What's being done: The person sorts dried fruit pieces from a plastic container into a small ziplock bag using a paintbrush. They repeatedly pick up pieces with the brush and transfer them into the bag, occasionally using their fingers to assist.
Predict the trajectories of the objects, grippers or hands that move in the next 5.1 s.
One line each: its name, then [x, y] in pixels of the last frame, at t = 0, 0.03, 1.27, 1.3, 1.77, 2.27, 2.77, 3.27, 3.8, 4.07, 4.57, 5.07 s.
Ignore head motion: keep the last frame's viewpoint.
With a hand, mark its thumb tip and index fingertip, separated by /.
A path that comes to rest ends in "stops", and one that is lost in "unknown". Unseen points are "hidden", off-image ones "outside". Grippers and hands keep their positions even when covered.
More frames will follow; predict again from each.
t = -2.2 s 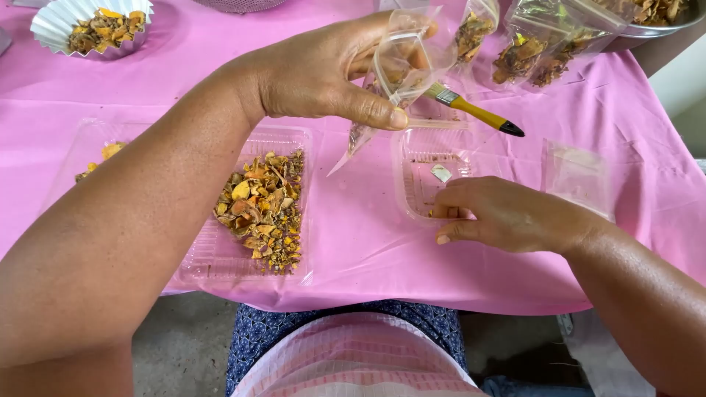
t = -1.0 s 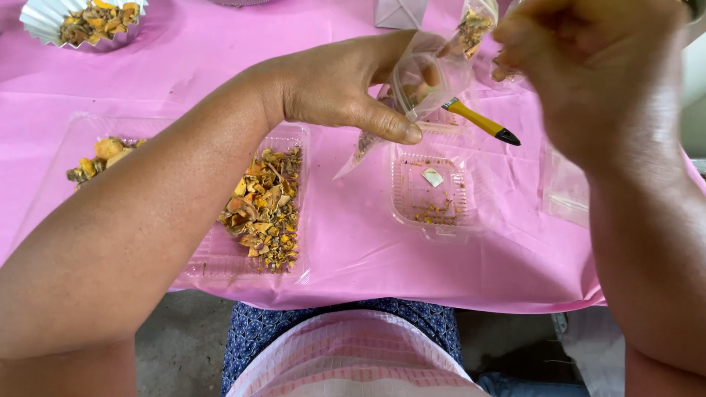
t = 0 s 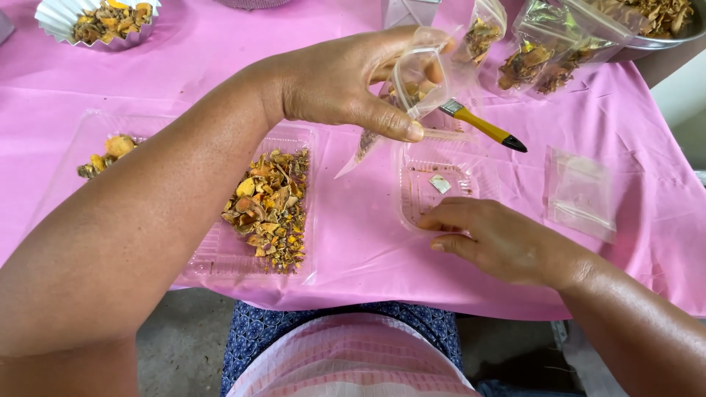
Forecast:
small ziplock bag of dried pieces: [397, 99] [397, 97] [413, 103] [412, 102] [405, 89] [441, 91] [440, 103] [432, 100] [440, 104] [441, 112] [442, 107] [442, 97]
left hand: [417, 138]/[453, 42] [416, 137]/[452, 42] [422, 149]/[453, 86] [420, 149]/[453, 84] [438, 121]/[448, 63] [434, 49]/[425, 37] [443, 62]/[441, 47] [446, 55]/[440, 58] [433, 82]/[446, 79] [451, 84]/[456, 82] [451, 77]/[453, 78] [461, 57]/[451, 62]
right hand: [433, 242]/[419, 227] [434, 243]/[420, 228] [438, 55]/[436, 48] [437, 56]/[432, 55] [416, 108]/[437, 70] [484, 52]/[465, 33] [475, 69]/[492, 49] [475, 78]/[491, 58] [463, 90]/[464, 89] [457, 91]/[456, 88] [456, 88]/[462, 87] [487, 83]/[494, 77]

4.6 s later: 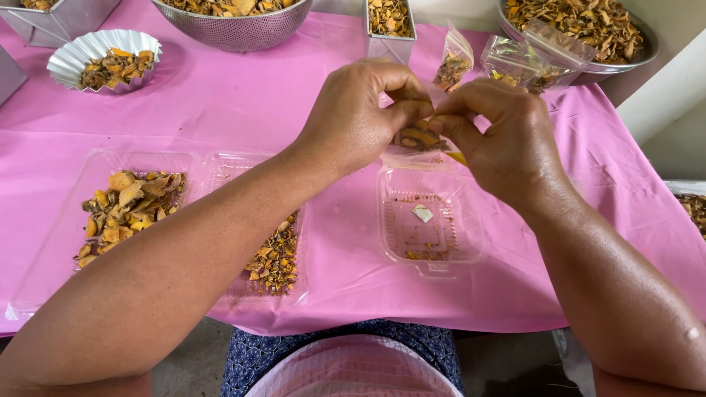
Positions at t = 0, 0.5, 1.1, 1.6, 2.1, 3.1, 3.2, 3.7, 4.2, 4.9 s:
small ziplock bag of dried pieces: [419, 137] [418, 128] [430, 106] [445, 109] [482, 78] [444, 84] [447, 88] [425, 109] [443, 144] [438, 151]
left hand: [425, 111]/[426, 112] [432, 95]/[423, 99] [420, 60]/[416, 58] [425, 101]/[408, 94] [423, 146]/[439, 111] [431, 136]/[415, 48] [432, 145]/[417, 58] [429, 161]/[399, 68] [464, 196]/[445, 141] [462, 170]/[438, 179]
right hand: [430, 120]/[435, 119] [457, 115]/[463, 109] [476, 113]/[464, 71] [481, 91]/[481, 65] [529, 43]/[566, 12] [443, 140]/[431, 115] [457, 131]/[441, 142] [444, 131]/[448, 132] [443, 172]/[446, 171] [456, 143]/[451, 166]

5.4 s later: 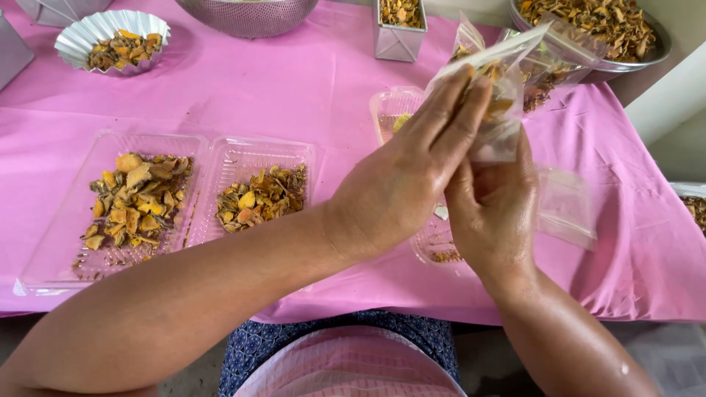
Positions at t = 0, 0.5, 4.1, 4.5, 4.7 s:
small ziplock bag of dried pieces: [496, 94] [546, 63] [578, 107] stops
small clear clamshell container: [399, 116] [399, 116] [399, 116] [426, 176] [424, 168]
large clear clamshell container of dried pieces: [201, 204] [201, 204] [241, 165] [255, 155] [259, 153]
left hand: [429, 153]/[488, 90] [485, 126]/[571, 113] [186, 233]/[231, 216] [205, 216]/[246, 218] [217, 213]/[247, 220]
right hand: [452, 150]/[470, 121] [510, 128]/[539, 74] [596, 229]/[563, 202] [425, 275]/[403, 254] [408, 264]/[387, 247]

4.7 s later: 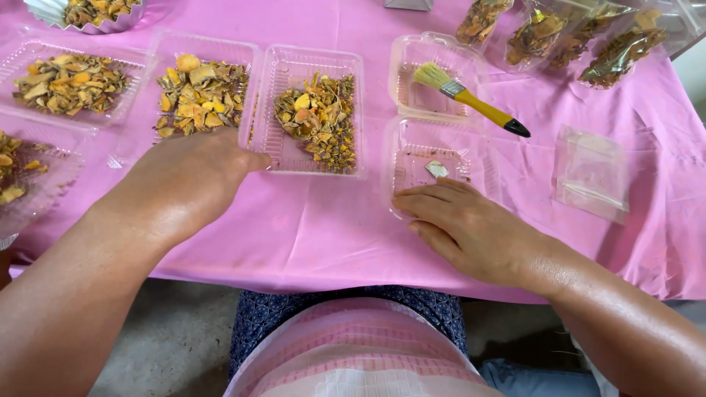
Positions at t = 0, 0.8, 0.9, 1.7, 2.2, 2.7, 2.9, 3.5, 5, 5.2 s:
yellow-handled paintbrush: [471, 99] [461, 93] [463, 90] [509, 18] [469, 58] [452, 52] [479, 26] [397, 27] [505, 133] [492, 86]
small clear clamshell container: [439, 121] [433, 115] [433, 115] [433, 115] [433, 115] [412, 83] [413, 85] [406, 104] [464, 161] [453, 125]
dried orange fruit slice: hidden hidden hidden [340, 57] [340, 51] [342, 45] [344, 47] [330, 33] [337, 34] [340, 41]
left hand: [215, 175]/[248, 183] [276, 102]/[296, 106] [280, 93]/[294, 96] [330, 59]/[331, 64] [325, 52]/[329, 55] [330, 53]/[339, 52] [340, 60]/[353, 53] [324, 45]/[338, 40] [325, 43]/[344, 45] [332, 51]/[346, 51]
right hand: [418, 229]/[396, 211] [475, 107]/[458, 99] [481, 104]/[458, 94] outside/[523, 2] [488, 81]/[472, 57] [448, 73]/[444, 48] [473, 53]/[469, 22] [361, 74]/[381, 50] [509, 183]/[496, 152] [493, 129]/[482, 106]

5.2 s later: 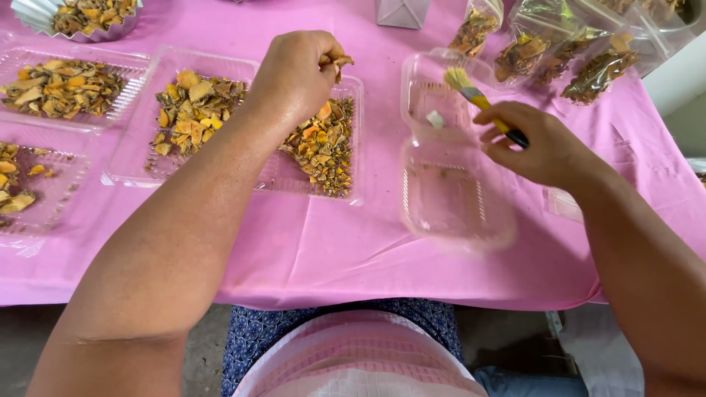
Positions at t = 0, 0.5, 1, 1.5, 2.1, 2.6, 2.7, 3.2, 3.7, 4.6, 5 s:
yellow-handled paintbrush: [487, 107] [484, 50] [562, 45] [513, 68] [498, 75] [530, 63] [531, 62] [518, 70] [518, 73] [509, 76] [509, 78]
small clear clamshell container: [450, 143] [427, 116] stops
dried orange fruit slice: [342, 62] [362, 75] [404, 73] [392, 72] [400, 62] [430, 154] stops
left hand: [333, 70]/[347, 71] [354, 84]/[359, 76] [388, 82]/[404, 78] [374, 80]/[388, 56] [399, 75]/[412, 42] [378, 111]/[390, 117] [339, 98]/[353, 109] [309, 128]/[319, 118] [292, 107]/[327, 102] [301, 105]/[331, 91] [331, 107]/[350, 97]
right hand: [487, 147]/[476, 124] [483, 87]/[471, 53] [577, 37]/[581, 30] [504, 66]/[513, 65] [508, 61]/[514, 68] [533, 48]/[544, 52] [531, 49]/[542, 52] [520, 55]/[527, 58] [517, 58]/[525, 62] [510, 62]/[517, 66] [505, 63]/[512, 69]

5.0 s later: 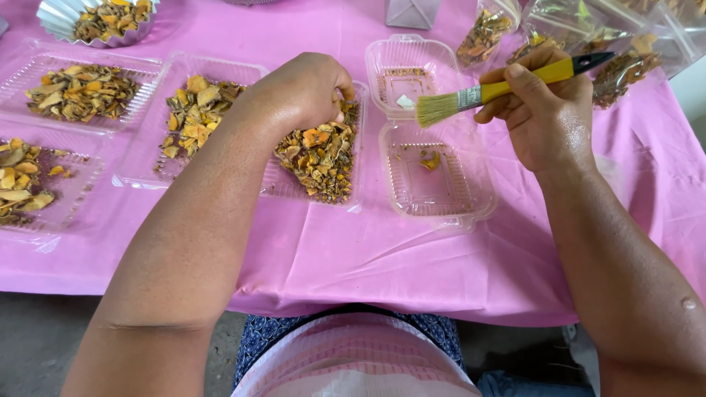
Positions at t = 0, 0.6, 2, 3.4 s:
yellow-handled paintbrush: [510, 86] [462, 114] [454, 128] [455, 130]
dried orange fruit slice: [339, 114] [367, 136] hidden [418, 132]
left hand: [333, 112]/[352, 103] [372, 152]/[365, 138] [409, 87]/[372, 119] [437, 120]/[440, 109]
right hand: [506, 71]/[513, 77] [446, 109]/[450, 102] [425, 132]/[432, 117] [432, 121]/[437, 121]

